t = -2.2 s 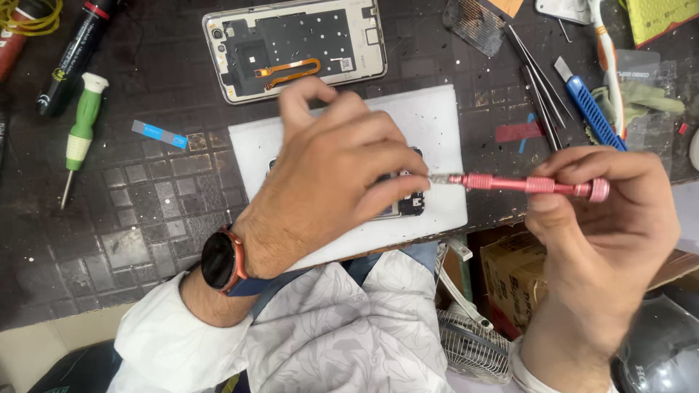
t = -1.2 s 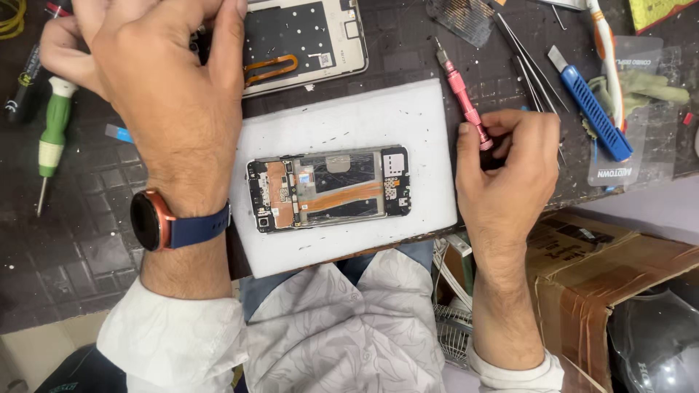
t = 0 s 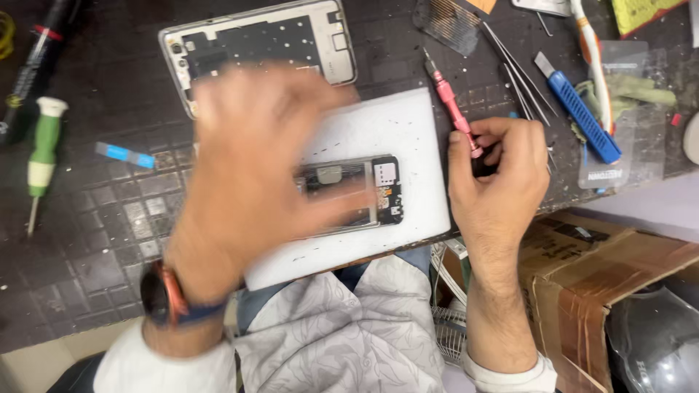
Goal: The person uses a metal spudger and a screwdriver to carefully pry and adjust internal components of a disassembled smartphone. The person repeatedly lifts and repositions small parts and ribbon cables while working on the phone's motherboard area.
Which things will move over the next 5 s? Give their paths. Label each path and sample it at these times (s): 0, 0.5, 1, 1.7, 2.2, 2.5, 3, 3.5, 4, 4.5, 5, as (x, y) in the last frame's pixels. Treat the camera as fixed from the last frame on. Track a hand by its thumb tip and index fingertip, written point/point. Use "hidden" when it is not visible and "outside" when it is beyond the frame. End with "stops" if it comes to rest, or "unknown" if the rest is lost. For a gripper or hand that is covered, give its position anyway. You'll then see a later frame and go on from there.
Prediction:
pink precision screwdriver: (451, 104) (456, 101) (464, 90) (470, 95) (469, 93) (467, 94) (467, 93) (468, 93) (469, 91) (460, 96) (460, 96)
opened smartphone body with exposed boards: (325, 196) (330, 197) (413, 328) (411, 332) (420, 333) (436, 331) (452, 333) (447, 332) (405, 338) (372, 283) (343, 178)
white foam pad: (333, 188) (333, 188) (333, 188) (333, 188) (333, 188) (333, 188) (333, 188) (333, 188) (333, 188) (327, 171) (335, 159)
left hand: (371, 202)/(342, 106) (375, 232)/(358, 161) (451, 320)/(405, 257) (393, 313)/(379, 304) (397, 328)/(382, 329) (397, 328)/(385, 328) (395, 326)/(381, 325) (395, 323)/(377, 320) (400, 303)/(368, 315) (384, 276)/(351, 216) (382, 174)/(387, 110)
right hand: (461, 133)/(477, 138) (463, 128)/(483, 131) (473, 121)/(492, 124) (476, 125)/(496, 128) (475, 124)/(494, 127) (473, 124)/(492, 128) (472, 123)/(493, 126) (470, 122)/(492, 125) (473, 123)/(504, 118) (379, 248)/(398, 191) (379, 238)/(403, 199)

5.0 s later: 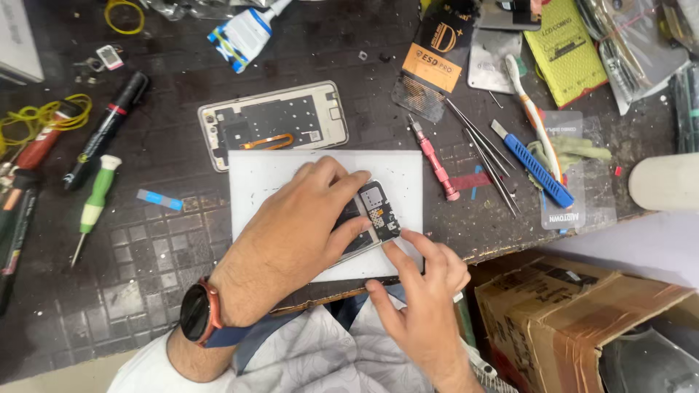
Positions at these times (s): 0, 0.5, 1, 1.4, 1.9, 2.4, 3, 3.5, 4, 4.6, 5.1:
opened smartphone body with exposed boards: (333, 231) (336, 229) (316, 235) (318, 235) (321, 234) (319, 236) (315, 236) (309, 237) (310, 239) stops
steel tweezers: (491, 172) (491, 172) (491, 172) (491, 172) (483, 169) (573, 220) (470, 277) (420, 295) (404, 310) (378, 308) (377, 302)
left hand: (365, 226)/(366, 176) (367, 256)/(359, 182) (351, 266)/(359, 191) (351, 265)/(359, 190) (353, 264)/(360, 191) (351, 263)/(357, 194) (347, 261)/(354, 192) (346, 262)/(351, 190) (350, 267)/(351, 192) (355, 265)/(355, 197) (354, 266)/(354, 198)
right hand: (370, 283)/(387, 246) (398, 268)/(398, 252) (403, 264)/(405, 259) (494, 222)/(517, 202) (498, 197)/(503, 196) (542, 217)/(551, 210) (430, 261)/(444, 253) (389, 269)/(404, 268) (379, 274)/(396, 279) (369, 281)/(376, 294) (368, 280)/(372, 293)

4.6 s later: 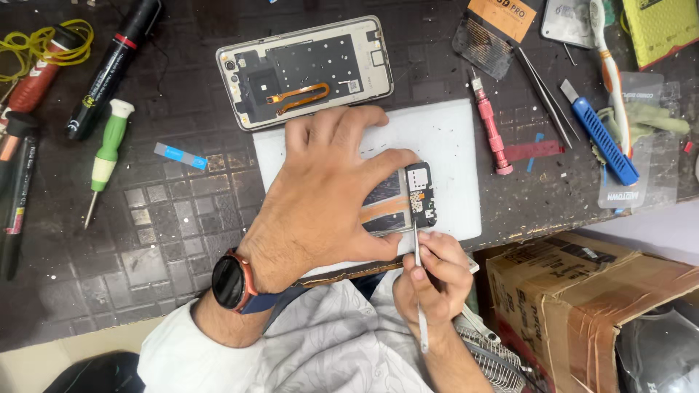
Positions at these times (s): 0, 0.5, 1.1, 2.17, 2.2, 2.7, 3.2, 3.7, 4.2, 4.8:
steel tweezers: (421, 287) (419, 280) (421, 285) (425, 281) (426, 281) (498, 255) (501, 198) (499, 186) (524, 211) (531, 221)
right hand: (407, 254)/(417, 270) (405, 252)/(412, 269) (410, 247)/(416, 266) (407, 247)/(419, 267) (408, 247)/(419, 267) (460, 227)/(481, 224) (457, 199)/(462, 188) (455, 191)/(461, 184) (477, 201)/(489, 193) (497, 224)/(527, 214)

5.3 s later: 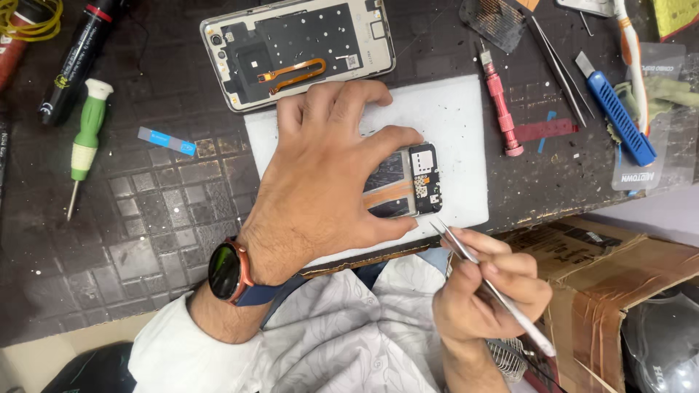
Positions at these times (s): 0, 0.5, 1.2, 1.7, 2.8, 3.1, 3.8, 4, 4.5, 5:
steel tweezers: (494, 288) (468, 284) (430, 277) (447, 279) (475, 272) (468, 267) (463, 258) (452, 259) (449, 254) (449, 246)
left hand: (407, 224)/(411, 146) (408, 228)/(408, 146) (406, 211)/(407, 153) (413, 217)/(411, 154) (409, 196)/(398, 192) (416, 196)/(400, 193) (421, 195)/(402, 190) (423, 199)/(406, 192) (420, 197)/(401, 195) (427, 210)/(406, 142)
right hand: (470, 264)/(500, 267) (439, 251)/(468, 256) (411, 253)/(425, 275) (422, 258)/(448, 273) (451, 251)/(480, 260) (441, 244)/(469, 259) (437, 231)/(463, 250) (432, 228)/(451, 250) (429, 219)/(451, 250) (432, 221)/(450, 245)

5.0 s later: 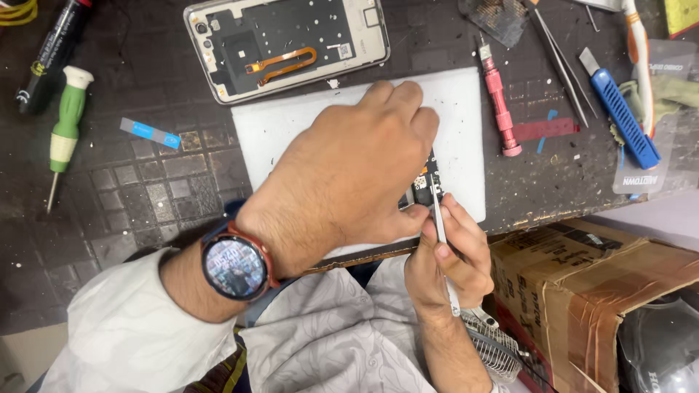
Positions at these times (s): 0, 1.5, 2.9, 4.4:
opened smartphone body with exposed boards: (355, 188) (352, 237) (355, 347) (365, 219)
steel tweezers: (443, 247) (496, 293) (459, 359) (485, 287)
left hand: (421, 210)/(400, 138) (414, 260)/(398, 197) (394, 358)/(385, 302) (435, 244)/(426, 169)
right hand: (427, 220)/(445, 246) (463, 271)/(493, 281) (452, 340)/(474, 340) (450, 240)/(491, 268)

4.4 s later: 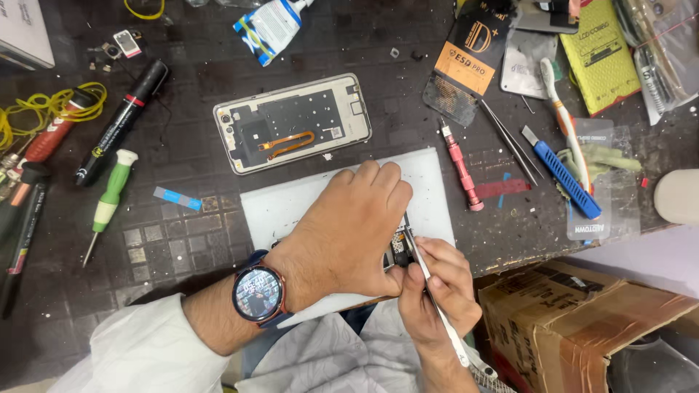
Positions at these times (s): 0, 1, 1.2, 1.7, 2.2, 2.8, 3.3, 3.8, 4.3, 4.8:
steel tweezers: (436, 297) (465, 171) (463, 175) (451, 172) (426, 169) (436, 172) (456, 174) (490, 180) (480, 175) (432, 184)
left hand: (397, 267)/(384, 213) (396, 267)/(383, 205) (394, 263)/(383, 203) (394, 267)/(384, 203) (396, 265)/(385, 206) (396, 265)/(383, 204) (397, 266)/(382, 204) (398, 267)/(381, 201) stops
right hand: (410, 265)/(438, 281) (450, 186)/(436, 193) (440, 186)/(429, 195) (429, 184)/(424, 192) (418, 187)/(424, 197) (422, 188)/(420, 194) (435, 191)/(430, 197) (459, 186)/(464, 179) (441, 186)/(445, 182) (408, 182)/(416, 178)

